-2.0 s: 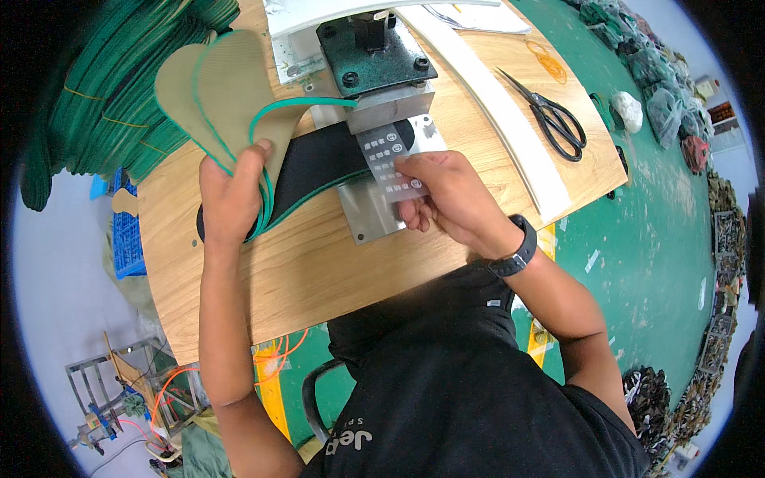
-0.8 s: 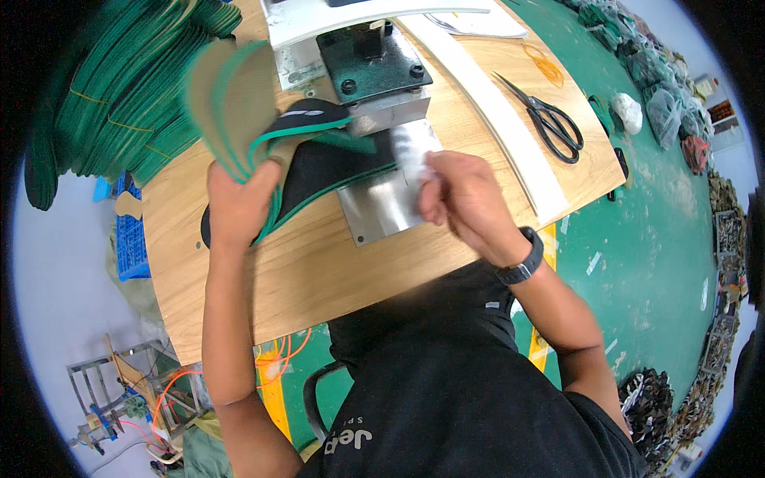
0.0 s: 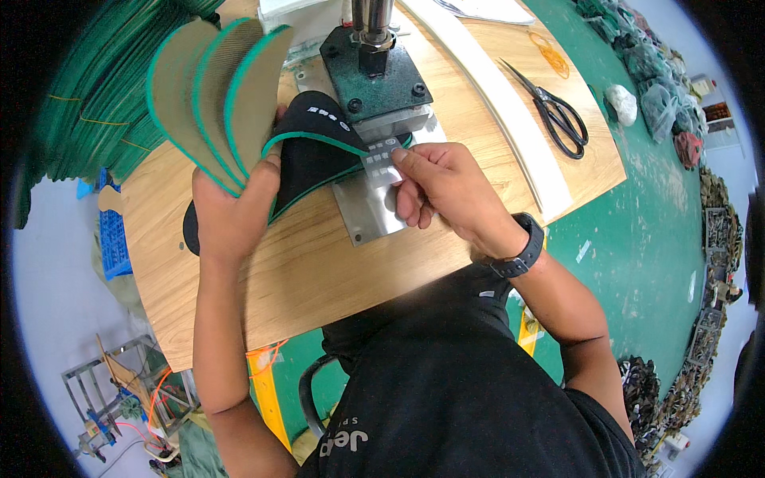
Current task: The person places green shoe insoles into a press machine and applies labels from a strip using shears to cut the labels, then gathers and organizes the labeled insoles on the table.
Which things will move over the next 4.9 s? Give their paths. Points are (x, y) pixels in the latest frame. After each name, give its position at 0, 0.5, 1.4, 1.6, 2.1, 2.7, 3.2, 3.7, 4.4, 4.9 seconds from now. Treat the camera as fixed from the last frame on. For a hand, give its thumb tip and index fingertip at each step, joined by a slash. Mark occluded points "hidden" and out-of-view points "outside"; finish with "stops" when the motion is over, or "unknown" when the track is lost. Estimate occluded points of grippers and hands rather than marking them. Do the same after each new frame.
stack of green and black insoles: (265, 155) (274, 162) (262, 163) (284, 151) (280, 153) (251, 171) (266, 157) (301, 157) (242, 161) (240, 175)
short clear label strip: (382, 161) (386, 146) (388, 148) (382, 157) (379, 147) (375, 137) (398, 141) (375, 143) (376, 131) (366, 137)
left hand: (272, 153)/(268, 117) (310, 178)/(288, 131) (265, 155)/(261, 129) (293, 173)/(266, 117) (293, 162)/(279, 117) (253, 153)/(252, 129) (282, 156)/(270, 115) (313, 180)/(281, 100) (246, 158)/(238, 132) (239, 161)/(230, 148)
right hand: (398, 154)/(397, 186) (412, 154)/(406, 182) (396, 152)/(399, 176) (399, 151)/(401, 178) (444, 154)/(433, 177) (395, 143)/(397, 165) (408, 143)/(410, 162) (390, 168)/(389, 150) (396, 153)/(394, 144) (386, 173)/(380, 145)

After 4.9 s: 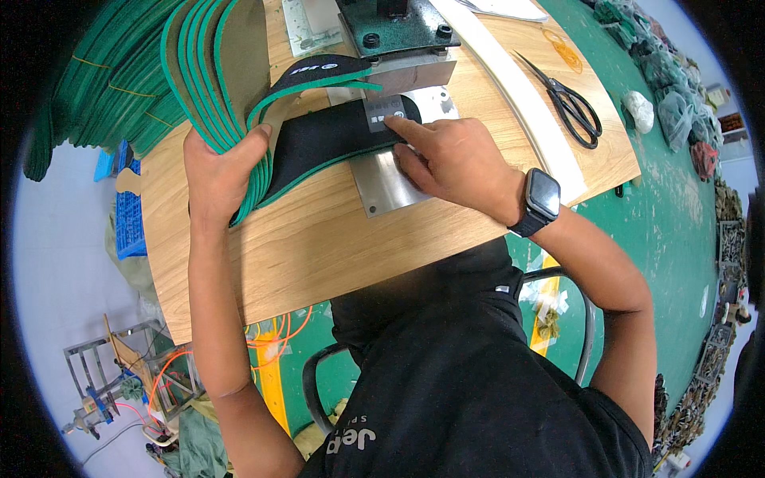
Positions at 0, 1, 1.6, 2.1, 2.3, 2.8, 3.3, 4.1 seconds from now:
stack of green and black insoles: (261, 137) (275, 132) (312, 132) (317, 130) (324, 122) (332, 144) stops
long clear label strip: hidden hidden hidden hidden hidden (506, 88) (531, 85) (510, 300)
left hand: (261, 129)/(252, 118) (280, 132)/(270, 111) (325, 159)/(294, 72) (333, 164)/(301, 77) (304, 133)/(252, 54) (214, 221)/(210, 173) (402, 182)/(419, 167) (453, 150)/(467, 132)
right hand: (403, 150)/(397, 124) (443, 230)/(433, 209) (448, 229)/(440, 209) (471, 229)/(466, 209) (557, 111)/(557, 98) (473, 37)/(491, 37) (506, 27)/(515, 37) (592, 147)/(596, 136)

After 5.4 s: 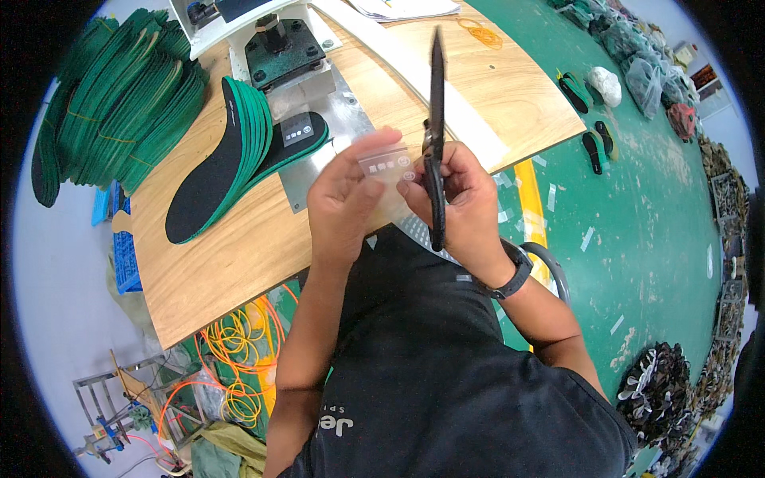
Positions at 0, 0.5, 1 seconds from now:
long clear label strip: (412, 221) (394, 235) (425, 229)
black shears: (435, 143) (464, 210) (471, 212)
left hand: (377, 166)/(385, 136) (352, 172)/(358, 175) (397, 181)/(402, 186)
right hand: (397, 187)/(416, 167) (482, 275)/(466, 226) (484, 273)/(474, 223)

